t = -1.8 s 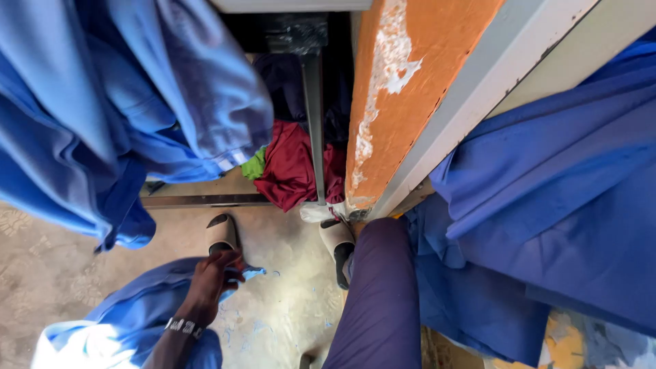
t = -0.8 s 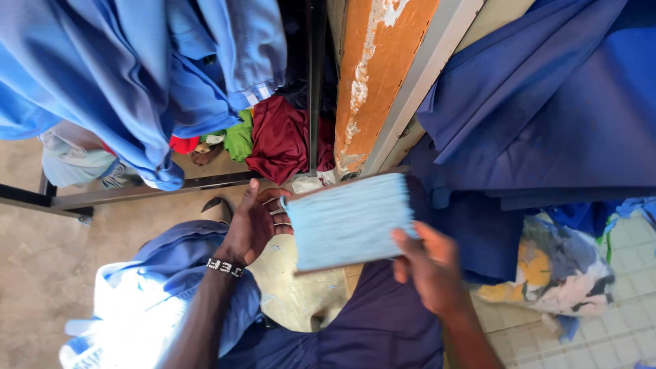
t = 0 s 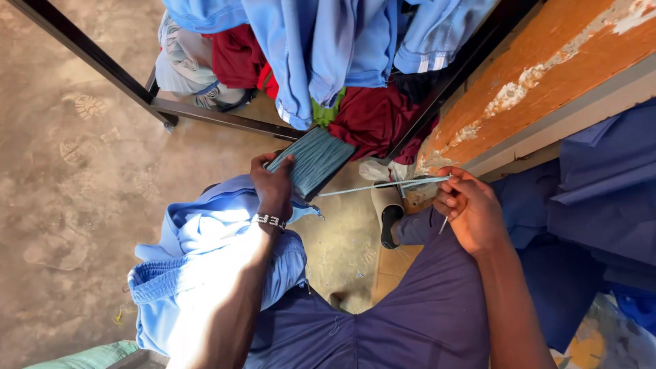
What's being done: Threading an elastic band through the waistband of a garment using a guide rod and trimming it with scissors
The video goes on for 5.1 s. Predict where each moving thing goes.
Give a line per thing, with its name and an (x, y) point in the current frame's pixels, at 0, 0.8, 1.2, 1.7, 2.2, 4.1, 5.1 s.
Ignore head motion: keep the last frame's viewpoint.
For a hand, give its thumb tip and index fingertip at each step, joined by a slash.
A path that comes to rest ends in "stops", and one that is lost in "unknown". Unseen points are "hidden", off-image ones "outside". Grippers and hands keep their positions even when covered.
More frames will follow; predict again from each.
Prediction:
flat spool of light blue cord: (313, 162) (371, 213) (365, 214) (393, 189) (402, 232) (413, 199) (403, 189)
left hand: (293, 154)/(276, 154) (393, 200)/(392, 188) (386, 186)/(389, 180) (396, 207)/(397, 170) (390, 197)/(390, 211) (405, 170)/(392, 160) (386, 154)/(376, 147)
right hand: (451, 176)/(440, 173) (396, 188)/(388, 183) (396, 192)/(396, 187) (418, 169)/(408, 167) (603, 120)/(563, 122) unknown

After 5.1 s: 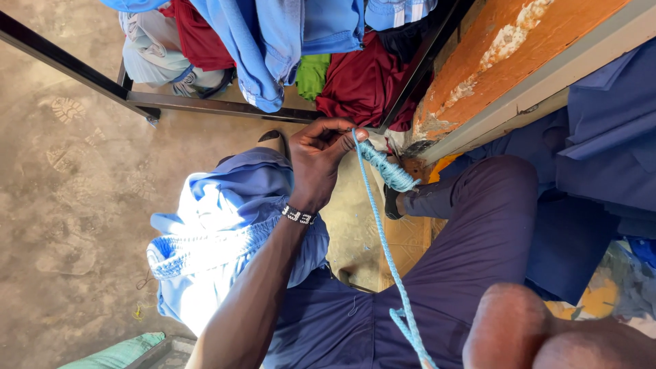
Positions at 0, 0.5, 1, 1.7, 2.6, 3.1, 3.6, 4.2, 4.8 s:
flat spool of light blue cord: (387, 168) (374, 167) (395, 164) (405, 150) (364, 199) (374, 151) (364, 151) (355, 153) (374, 169)
left hand: (364, 132)/(354, 125) (348, 133)/(338, 127) (363, 152)/(366, 146) (368, 182)/(366, 189) (358, 169)/(349, 138) (329, 126)/(330, 161) (338, 152)/(342, 140) (341, 147)/(331, 124) (357, 166)/(346, 176)

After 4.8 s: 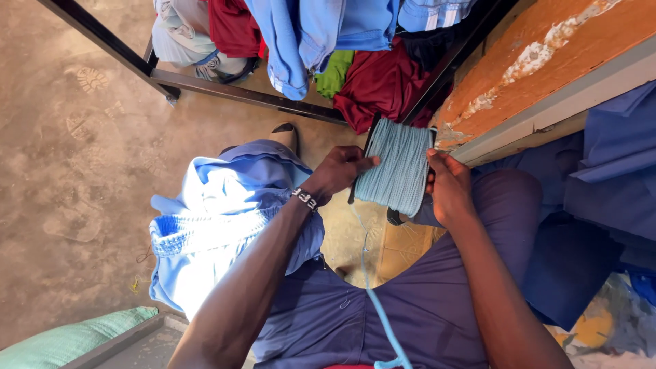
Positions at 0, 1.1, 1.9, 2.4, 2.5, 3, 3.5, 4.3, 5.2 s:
flat spool of light blue cord: (395, 167) (416, 133) (444, 134) (388, 185) (396, 179) (425, 158) (386, 195) (411, 169) (439, 121)
left hand: (380, 162)/(368, 170) (414, 181)/(408, 170) (398, 212)/(408, 214) (320, 114)/(332, 101) (357, 135)/(372, 134) (309, 107)/(316, 106) (330, 115)/(349, 110) (379, 146)/(397, 140) (385, 184)/(397, 199)
right hand: (429, 150)/(427, 162) (440, 137)/(435, 150) (480, 137)/(480, 139) (424, 167)/(418, 165) (429, 163)/(424, 161) (449, 150)/(451, 149) (413, 166)/(407, 166) (441, 154)/(440, 158) (464, 139)/(466, 143)

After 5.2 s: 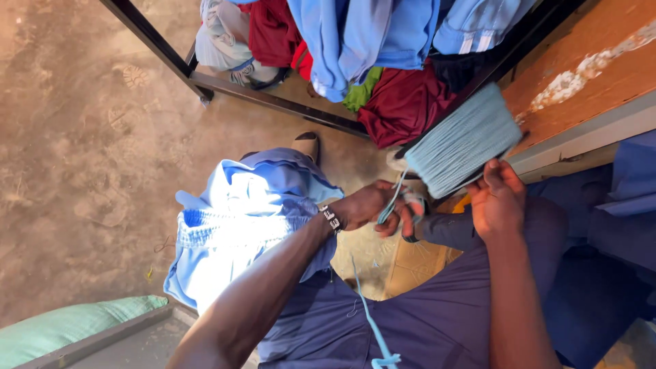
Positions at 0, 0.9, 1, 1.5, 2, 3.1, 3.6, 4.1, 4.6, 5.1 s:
flat spool of light blue cord: (463, 141) (406, 176) (407, 174) (406, 173) (432, 178) (397, 215) (470, 163) (454, 182) (424, 214) (430, 209)
left hand: (407, 198)/(418, 213) (398, 166)/(385, 176) (396, 162)/(385, 173) (403, 162)/(386, 177) (391, 173)/(375, 193) (351, 110)/(366, 105) (398, 186)/(406, 200) (347, 144)/(354, 150) (348, 144)/(347, 151) (355, 162)/(356, 165)
right hand: (488, 161)/(489, 165) (447, 173)/(443, 168) (451, 171)/(446, 166) (443, 176)/(440, 175) (465, 170)/(463, 173) (421, 198)/(416, 194) (507, 173)/(503, 176) (492, 171)/(487, 171) (449, 188)/(444, 190) (455, 183)/(450, 184)

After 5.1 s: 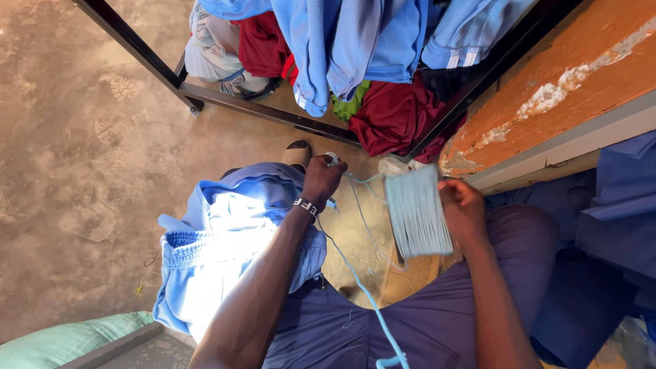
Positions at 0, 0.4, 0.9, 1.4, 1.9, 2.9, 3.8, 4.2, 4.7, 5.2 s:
flat spool of light blue cord: (418, 212) (419, 224) (460, 183) (445, 190) (457, 143) (411, 206) (431, 194) (393, 210) (360, 204) (417, 190)
left hand: (344, 167)/(345, 170) (347, 172)/(344, 171) (343, 189)/(330, 180) (357, 138)/(360, 141) (392, 181)/(397, 191) (332, 115)/(335, 123) (327, 159)/(335, 156) (340, 166)/(351, 165) (297, 148)/(297, 150) (298, 158)/(305, 159)
right hand: (441, 186)/(437, 187) (432, 190)/(431, 192) (500, 170)/(493, 169) (478, 168)/(467, 168) (490, 166)/(489, 172) (437, 186)/(434, 181) (470, 173)/(457, 171) (413, 198)/(408, 195) (389, 206)/(381, 202) (459, 172)/(447, 177)

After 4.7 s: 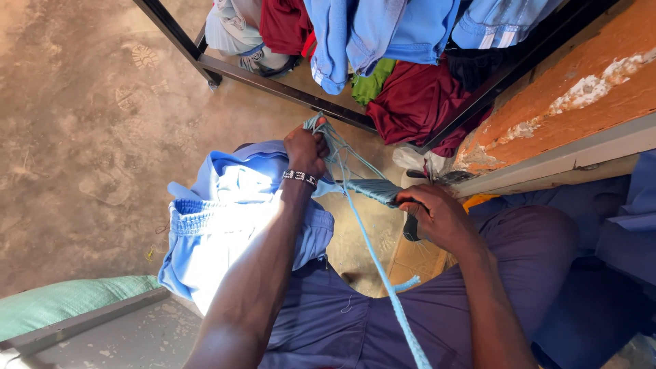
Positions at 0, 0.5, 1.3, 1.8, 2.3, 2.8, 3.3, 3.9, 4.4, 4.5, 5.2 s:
flat spool of light blue cord: (373, 192) (432, 182) (432, 195) (454, 173) (471, 166) (459, 157) (422, 189) (468, 180) (486, 157) (486, 162) (464, 169)
left hand: (313, 130)/(312, 132) (313, 140)/(320, 142) (399, 189)/(401, 171) (377, 150)/(365, 135) (400, 160)/(409, 171) (402, 162)/(418, 169) (340, 99)/(335, 112) (384, 137)/(383, 153) (403, 196)/(418, 204) (384, 171)/(415, 169) (386, 129)/(391, 144)
right hand: (403, 196)/(395, 192) (479, 167)/(466, 171) (476, 168)/(465, 175) (499, 164)/(493, 171) (506, 167)/(498, 169) (499, 160)/(495, 164) (460, 176)/(454, 174) (506, 175)/(498, 175) (520, 165)/(523, 165) (524, 169)/(517, 171) (502, 176)/(498, 172)

